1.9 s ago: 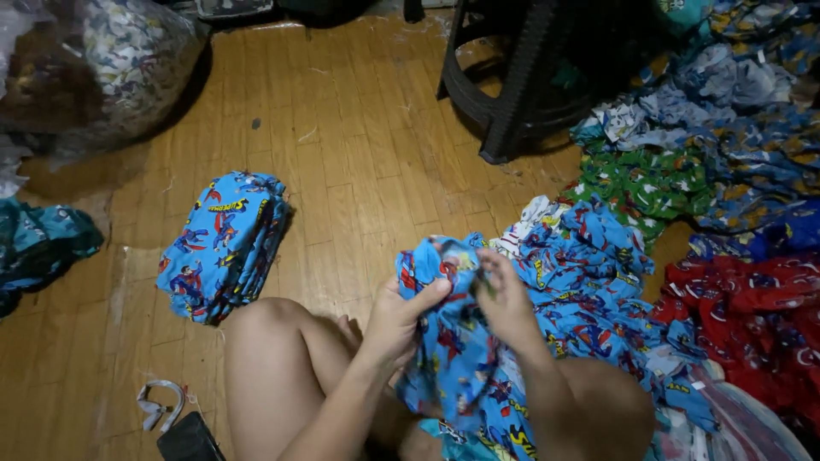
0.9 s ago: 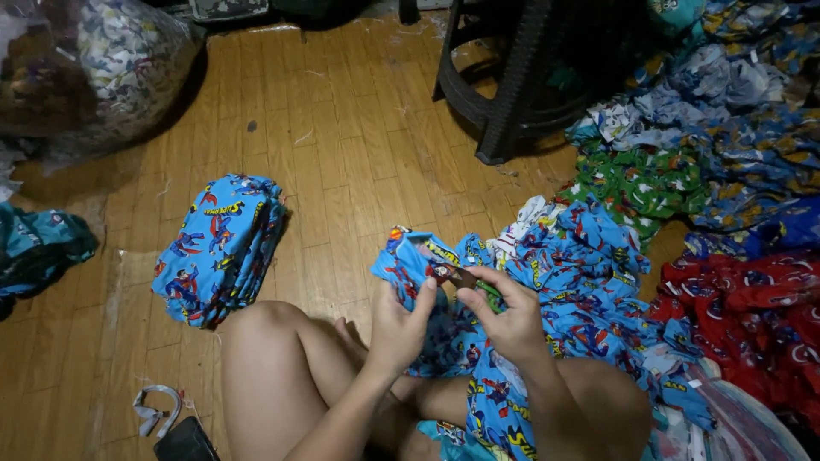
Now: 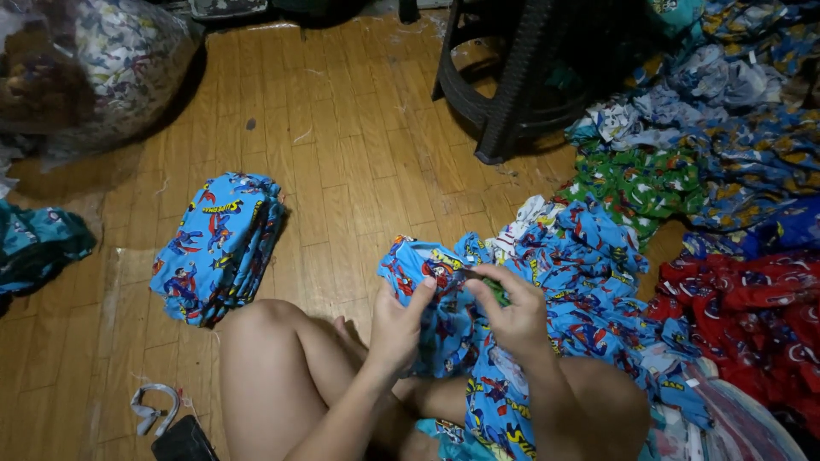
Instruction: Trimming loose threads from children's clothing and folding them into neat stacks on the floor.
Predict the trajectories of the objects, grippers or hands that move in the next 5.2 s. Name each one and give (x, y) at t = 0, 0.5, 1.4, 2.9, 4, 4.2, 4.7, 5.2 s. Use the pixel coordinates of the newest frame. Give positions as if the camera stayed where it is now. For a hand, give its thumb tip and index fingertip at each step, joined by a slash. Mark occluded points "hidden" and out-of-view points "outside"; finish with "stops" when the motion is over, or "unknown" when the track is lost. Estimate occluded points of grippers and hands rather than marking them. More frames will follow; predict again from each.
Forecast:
blue Superman T-shirt: (430, 301) (334, 396) (247, 397) (388, 273) (372, 240) stops
blue Superman shorts: hidden hidden hidden hidden (472, 252) (458, 312) (423, 285) (484, 234)
green-handled thread snips: (484, 283) (436, 307) (365, 343) (494, 245) (508, 247) (510, 252) (518, 274) (581, 279)
left hand: (436, 277)/(422, 269) (266, 373)/(259, 362) (152, 374)/(181, 376) (312, 213)/(320, 202) (394, 274)/(403, 265) (441, 293)/(452, 261) (378, 254)/(403, 260) (354, 173)/(356, 158)
right hand: (467, 284)/(473, 268) (478, 253)/(487, 261) (344, 352)/(341, 348) (482, 219)/(476, 204) (484, 262)/(491, 254) (474, 278)/(474, 263) (498, 273)/(481, 258) (626, 309)/(593, 300)

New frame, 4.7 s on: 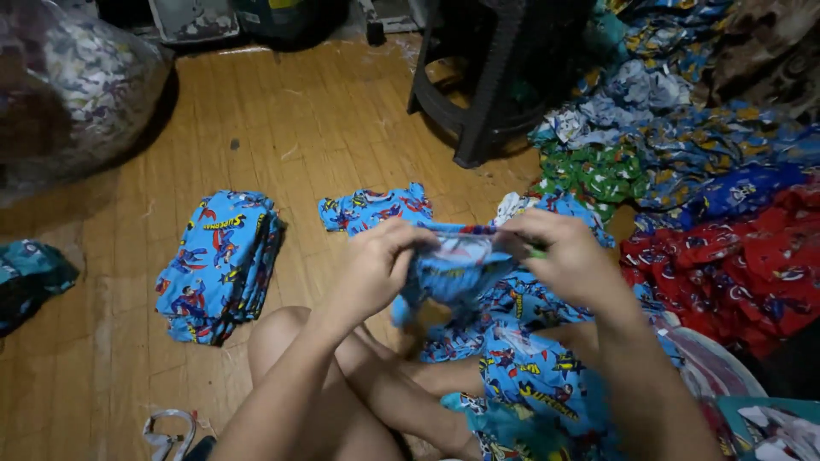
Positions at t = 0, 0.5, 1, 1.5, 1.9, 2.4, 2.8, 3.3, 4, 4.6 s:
blue Superman shorts: (451, 269) (500, 220) (507, 312) (461, 317) (450, 321) (324, 331) (323, 369) (313, 354) (316, 365) (315, 366)
green-handled thread snips: (533, 252) (585, 253) (634, 254) (527, 294) (494, 297) (491, 303) (444, 348) (438, 381) (402, 358) (402, 357)
left hand: (410, 244)/(434, 246) (390, 170)/(390, 157) (449, 278)/(446, 299) (454, 281)/(438, 283) (448, 282)/(442, 273) (222, 357)/(207, 362) (356, 357)/(351, 354) (380, 358)/(380, 355) (350, 333)/(349, 329) (347, 339)/(352, 331)
right hand: (514, 253)/(499, 241) (622, 279)/(592, 274) (619, 271)/(603, 264) (494, 298)/(514, 248) (483, 310)/(484, 287) (491, 314)/(489, 293) (440, 348)/(438, 333) (427, 374)/(429, 359) (376, 363)/(378, 346) (385, 364)/(390, 341)

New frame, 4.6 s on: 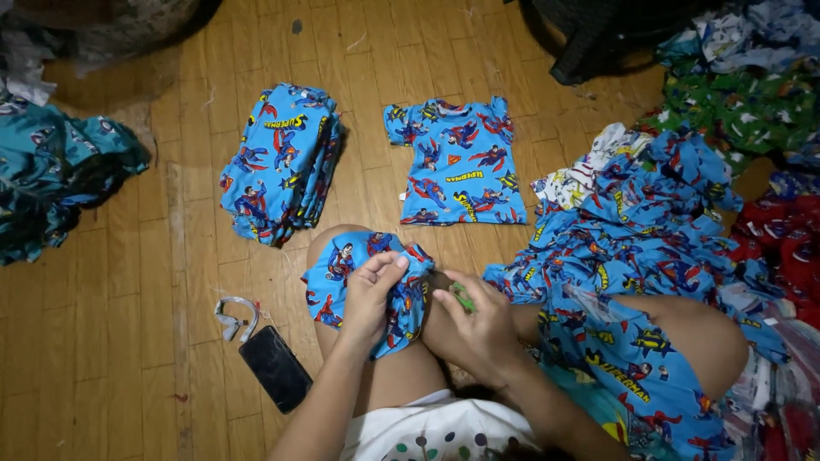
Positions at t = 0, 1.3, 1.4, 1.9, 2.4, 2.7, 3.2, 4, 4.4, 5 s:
blue Superman shorts: (366, 287) (362, 286) (362, 286) (362, 285) (365, 287) (364, 286) (384, 306) (355, 310) stops
green-handled thread snips: (457, 293) (452, 287) (452, 287) (450, 286) (447, 282) (452, 283) (504, 255) (474, 279) stops
left hand: (401, 265)/(406, 257) (406, 266)/(411, 260) (407, 268)/(413, 261) (405, 265)/(411, 260) (406, 269)/(414, 265) (405, 270)/(413, 265) (403, 274)/(392, 280) (432, 258)/(408, 227) (439, 262)/(415, 228) (434, 266)/(411, 230)
right hand: (439, 297)/(446, 275) (431, 292)/(436, 275) (432, 292)/(436, 274) (427, 291)/(434, 273) (427, 288)/(433, 271) (435, 283)/(436, 270) (501, 255)/(505, 244) (449, 284)/(456, 265) stops

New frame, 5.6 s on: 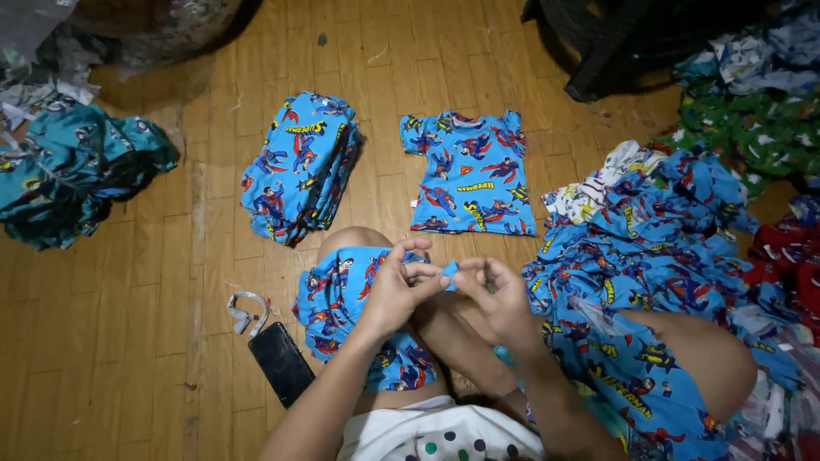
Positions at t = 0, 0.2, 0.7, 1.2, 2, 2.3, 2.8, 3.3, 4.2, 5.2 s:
blue Superman shorts: (359, 314) (357, 313) (356, 314) (356, 314) (357, 316) (381, 316) (373, 320) (464, 351) (553, 132) (534, 186)
green-handled thread snips: (487, 278) (494, 278) (487, 294) (487, 290) (533, 276) (578, 279) (517, 276) hidden hidden (697, 275)
left hand: (447, 283)/(428, 245) (448, 285)/(427, 244) (445, 277)/(425, 240) (450, 288)/(433, 242) (448, 296)/(431, 251) (372, 292)/(347, 294) (315, 320)/(308, 321) (467, 364)/(473, 342) (450, 190)/(442, 164) (468, 177)/(479, 137)
right hand: (456, 277)/(461, 262) (462, 282)/(460, 268) (460, 301)/(468, 274) (461, 297)/(467, 274) (516, 263)/(514, 268) (561, 259)/(551, 278) (503, 274)/(492, 272) (521, 311)/(484, 277) (697, 204)/(669, 172) (617, 266)/(637, 227)

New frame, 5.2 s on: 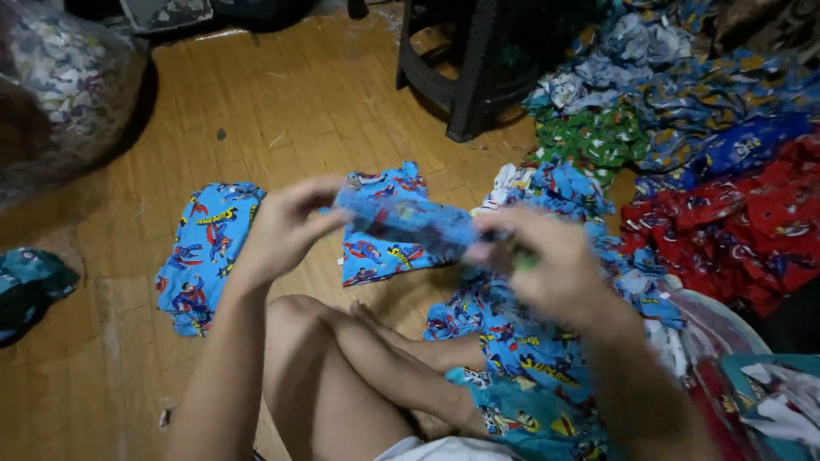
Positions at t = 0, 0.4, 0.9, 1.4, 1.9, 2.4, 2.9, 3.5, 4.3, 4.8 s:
blue Superman T-shirt: (391, 250) (391, 250) (391, 250) (391, 250) (391, 250) (377, 225) (368, 175) (347, 166) (196, 187) (218, 219)
blue Superman shorts: (410, 220) (260, 424) (312, 390) (299, 372) (381, 213) (378, 200) hidden hidden hidden hidden
green-handled thread snips: (519, 256) (452, 317) (402, 362) (345, 346) (404, 282) (437, 247) (436, 180) (403, 202) hidden hidden
left hand: (350, 224)/(350, 190) (209, 394)/(206, 379) (270, 341)/(256, 319) (257, 392)/(249, 392) (347, 193)/(334, 197) (345, 252)/(338, 251) (319, 181)/(329, 190) (316, 177)/(307, 180) (211, 220)/(192, 207) (255, 194)/(238, 180)
right hand: (469, 265)/(469, 231) outside (383, 374)/(382, 355) (328, 364)/(331, 346) (400, 208)/(412, 204) (432, 252)/(442, 254) (419, 168)/(423, 166) (384, 186)/(395, 191) (351, 189)/(350, 188) (506, 241)/(507, 240)

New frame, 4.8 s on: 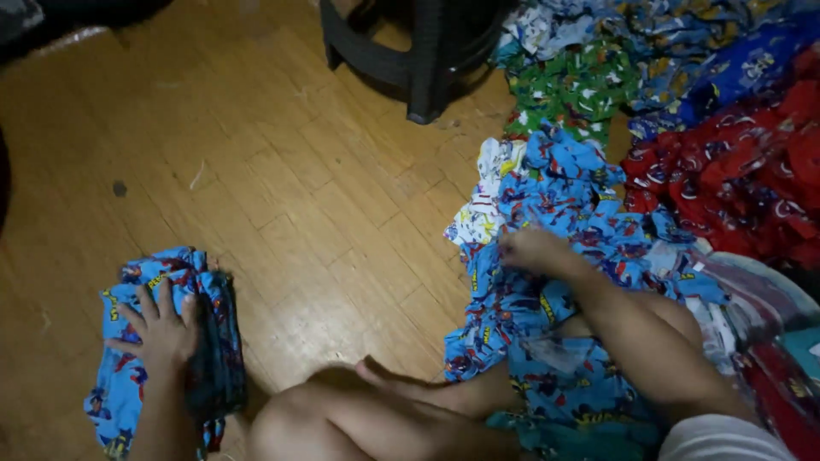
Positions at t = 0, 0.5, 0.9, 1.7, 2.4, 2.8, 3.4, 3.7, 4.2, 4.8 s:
blue Superman T-shirt: (147, 352) (213, 300) stops
green-handled thread snips: hidden (631, 191) hidden hidden hidden hidden hidden hidden hidden (813, 332)
blue Superman garment: hidden (541, 188) (763, 262) (594, 370) (594, 370) (594, 370) (594, 370) (594, 370) (594, 370) hidden
blue Superman garment with white tag: hidden hidden hidden (606, 216) outside (774, 311) (688, 454) (688, 454) (688, 454) hidden
blue Superman garment: hidden hidden hidden hidden hidden hidden (679, 262) (709, 262) outside (666, 395)
left hand: (188, 293)/(157, 277) (375, 304)/(372, 294) (573, 345)/(560, 316) (503, 375)/(499, 367) (510, 372)/(509, 364) (670, 361)/(661, 339) (491, 361)/(495, 354) (477, 365)/(482, 358) (553, 375)/(539, 344) (540, 339)/(534, 330)
right hand: (505, 257)/(505, 252) (604, 202)/(602, 196) outside (628, 195)/(629, 200) outside outside (805, 278)/(778, 274) (737, 220)/(726, 219) outside (786, 339)/(786, 329)

